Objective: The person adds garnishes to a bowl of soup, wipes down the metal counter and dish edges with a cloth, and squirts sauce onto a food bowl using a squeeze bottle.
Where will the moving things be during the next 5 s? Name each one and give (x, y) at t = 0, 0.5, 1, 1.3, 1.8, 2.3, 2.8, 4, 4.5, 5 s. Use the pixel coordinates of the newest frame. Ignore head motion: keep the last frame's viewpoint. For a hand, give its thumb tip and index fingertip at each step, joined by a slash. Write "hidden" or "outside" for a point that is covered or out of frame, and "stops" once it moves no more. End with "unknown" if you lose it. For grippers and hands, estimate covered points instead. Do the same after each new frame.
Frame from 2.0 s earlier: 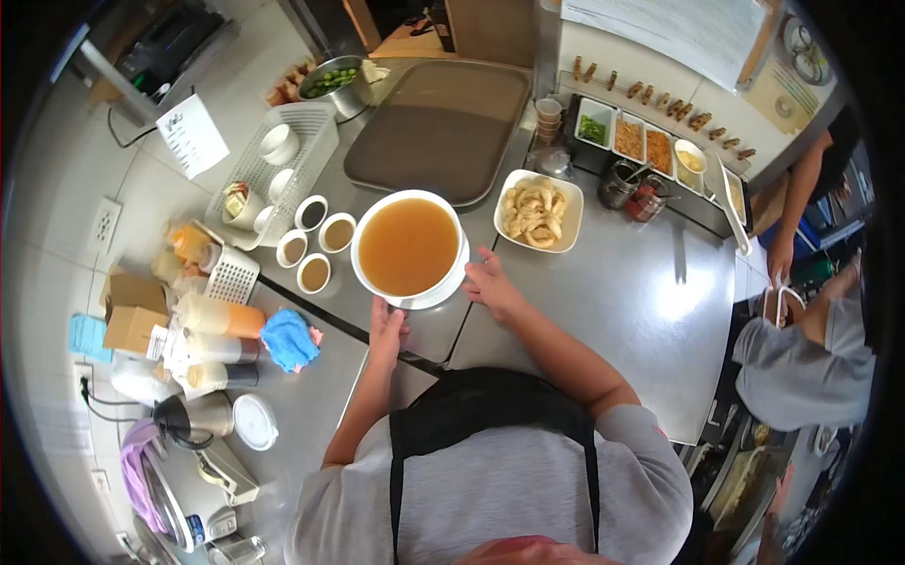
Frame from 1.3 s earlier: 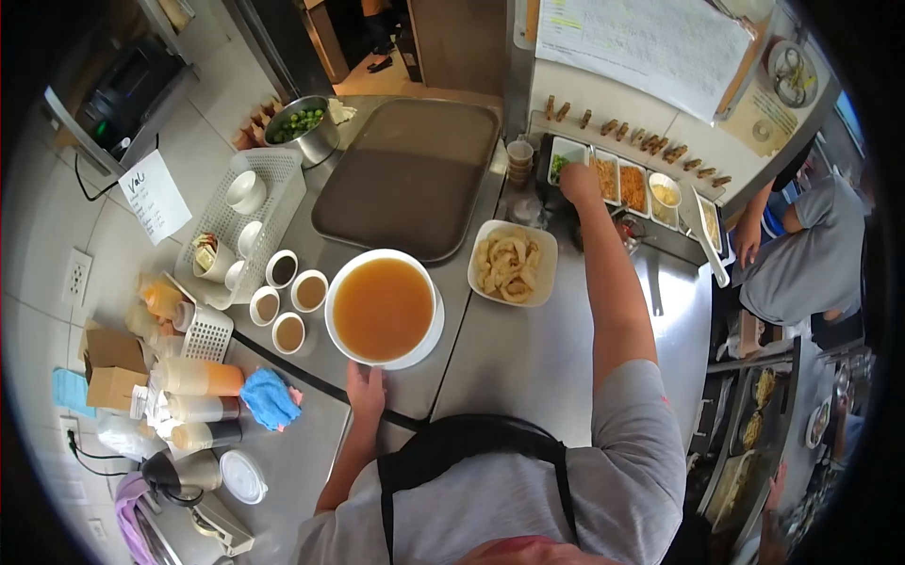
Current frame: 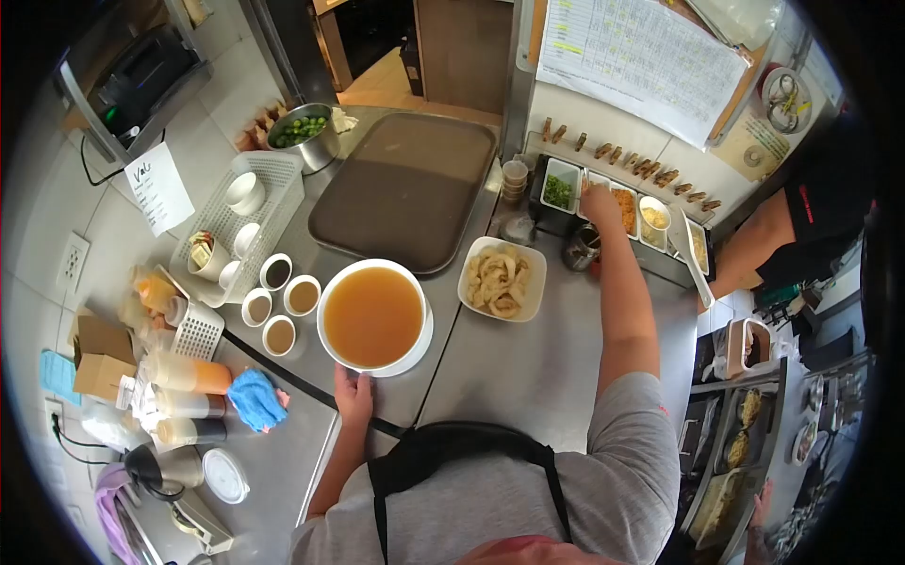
small metal spoon: (585, 181) (451, 248) (472, 209) (584, 189) (587, 179) (585, 176) hidden hidden hidden hidden
right hand: (586, 195)/(586, 199) (475, 258)/(472, 255) (499, 229)/(495, 221) (585, 210)/(582, 201) (583, 200)/(582, 198) (586, 195)/(586, 197) (597, 178)/(597, 170) (438, 300)/(439, 297) (446, 305)/(448, 302) (446, 310)/(450, 306)

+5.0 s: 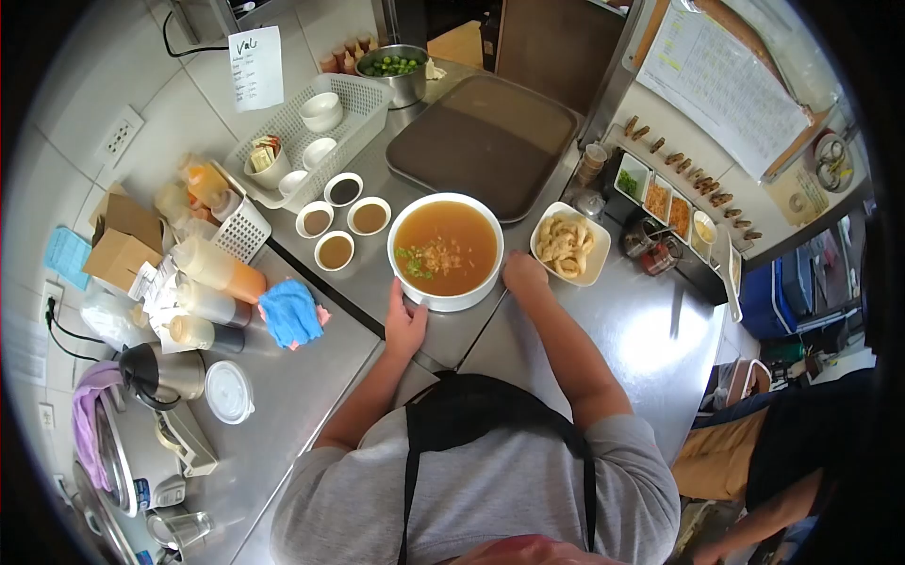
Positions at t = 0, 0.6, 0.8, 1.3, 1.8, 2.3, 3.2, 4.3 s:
square white dish of fried pieces: (570, 244) (570, 244) (569, 244) (546, 256) (537, 257) stops
left hand: (423, 304)/(395, 278) (423, 305)/(395, 279) (421, 309)/(396, 281) (424, 305)/(396, 280) (425, 306)/(396, 279) (412, 297)/(387, 276) (394, 275)/(383, 262) (328, 312)/(308, 295)
right hand: (514, 261)/(516, 259) (563, 238)/(579, 216) (588, 271)/(602, 259) (571, 287)/(568, 279) (567, 282)/(562, 276) (565, 288)/(567, 275) (557, 286)/(560, 273) (584, 335)/(586, 321)

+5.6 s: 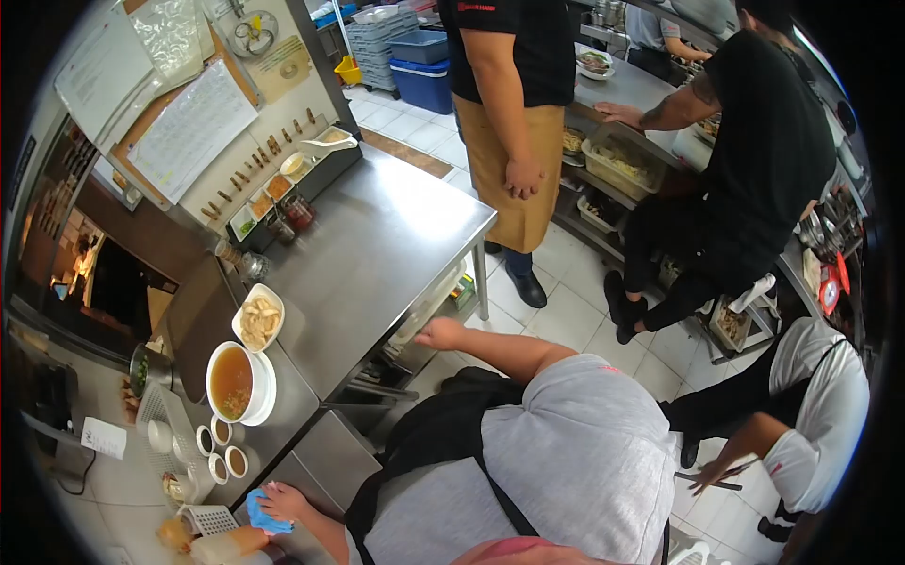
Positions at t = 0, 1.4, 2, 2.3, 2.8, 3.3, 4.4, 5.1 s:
blue and pink cleaning cloth: (270, 510) (278, 523) (303, 543) (300, 534) (302, 478) (311, 538) (330, 541) (330, 556)
left hand: (274, 485)/(262, 489) (293, 499)/(282, 498) (333, 519)/(317, 517) (314, 516)/(285, 524) (326, 469)/(301, 463) (327, 534)/(306, 532) (348, 536)/(324, 538) (349, 541)/(326, 544)
right hand: (419, 341)/(430, 342) (517, 388)/(528, 380) (513, 394)/(523, 384) (507, 385)/(514, 379) (519, 400)/(522, 391) (497, 385)/(499, 379) (503, 384)/(509, 383) (483, 392)/(491, 383)

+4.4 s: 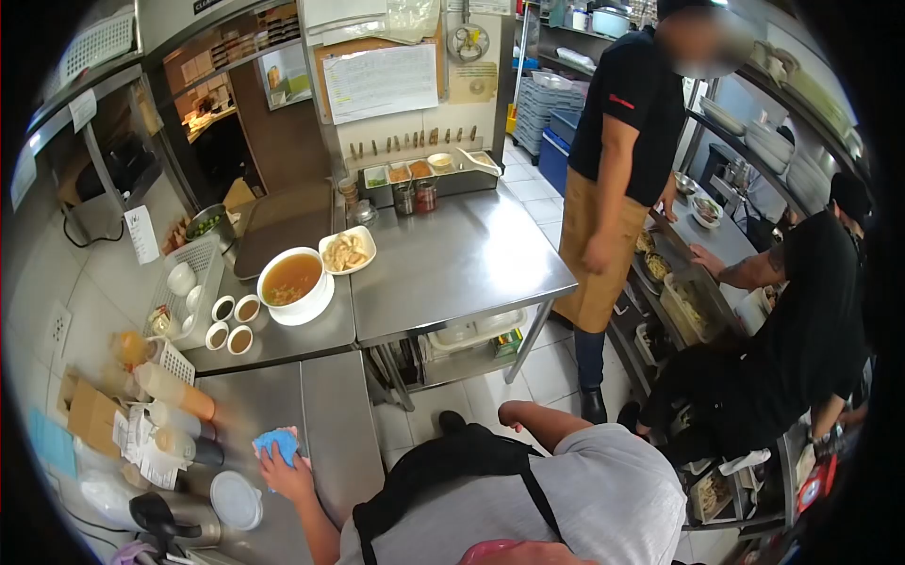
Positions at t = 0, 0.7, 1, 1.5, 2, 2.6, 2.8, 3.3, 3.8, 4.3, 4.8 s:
right hand: (504, 425)/(508, 427) (484, 422)/(494, 420) (460, 424)/(468, 420) (441, 424)/(449, 420) (463, 424)/(470, 422) (488, 434)/(493, 433) (485, 441)/(493, 440) (492, 441)/(499, 441) (493, 436)/(492, 432) (492, 441)/(499, 439) (483, 452)/(497, 453)

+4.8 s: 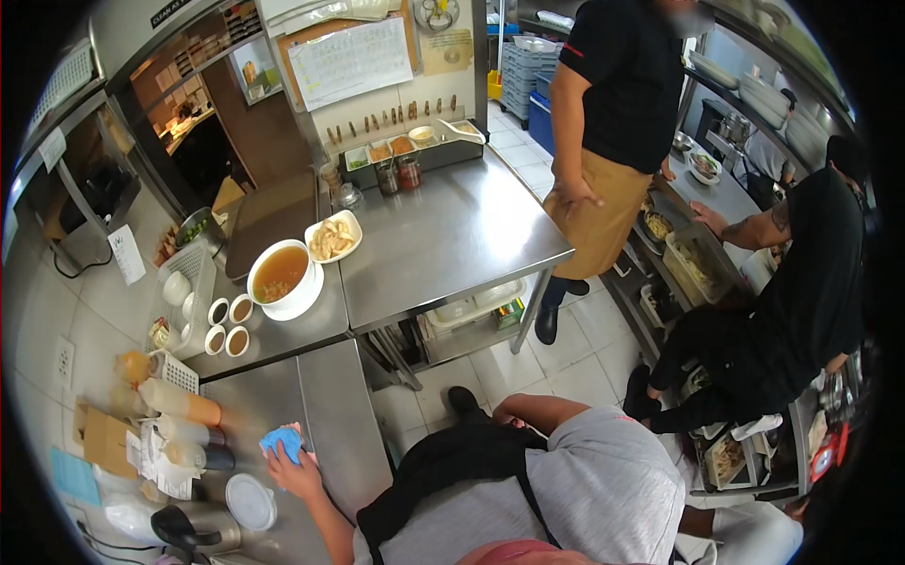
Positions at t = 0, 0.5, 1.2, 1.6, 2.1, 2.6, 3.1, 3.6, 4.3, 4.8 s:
left hand: (298, 454)/(277, 444) (295, 454)/(275, 443) (317, 432)/(283, 419) (369, 444)/(375, 416) (377, 425)/(387, 410) (378, 426)/(388, 413) (377, 422)/(390, 412) (378, 424)/(392, 418) (393, 427)/(405, 419) (397, 427)/(407, 419)
right hand: (488, 432)/(503, 431) (494, 426)/(497, 421) (477, 418)/(476, 408) (381, 460)/(359, 441) (368, 458)/(367, 452) (372, 453)/(372, 445) (371, 449)/(375, 440) (373, 449)/(377, 441) (396, 454)/(388, 442) (400, 453)/(389, 442)

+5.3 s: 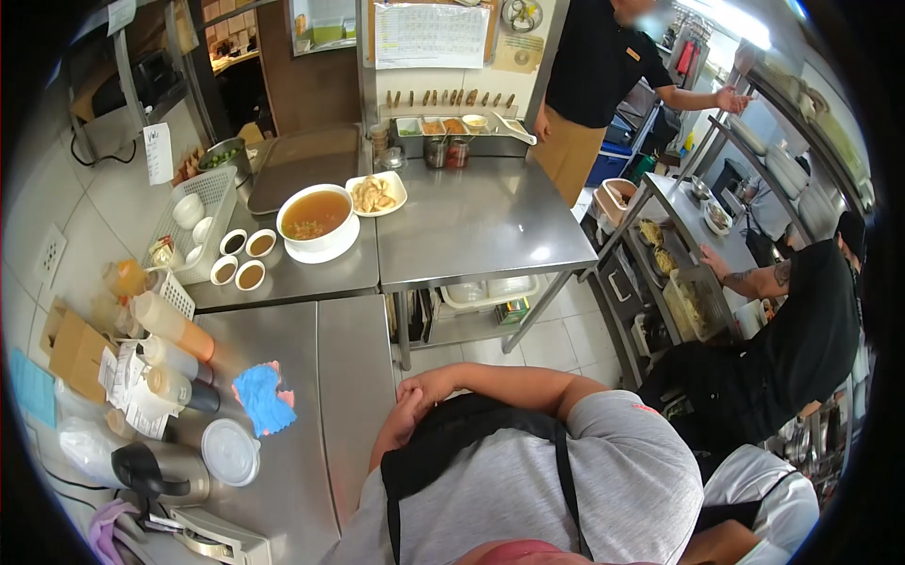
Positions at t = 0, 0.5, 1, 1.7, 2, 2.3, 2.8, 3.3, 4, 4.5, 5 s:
left hand: (417, 390)/(425, 386) (418, 389)/(428, 387) (416, 391)/(424, 388) (427, 401)/(430, 394) (437, 411)/(438, 399) (442, 418)/(446, 404) (456, 412)/(452, 401) (457, 444)/(458, 428) (402, 500)/(408, 480) stops
right hand: (415, 418)/(402, 405) (414, 417)/(401, 405) (414, 417)/(400, 407) (422, 417)/(409, 406) (426, 415)/(414, 409) (433, 421)/(421, 416) (442, 426)/(429, 420) (459, 453)/(456, 444) (511, 527)/(518, 523) (567, 535)/(573, 531) (582, 550)/(581, 546)

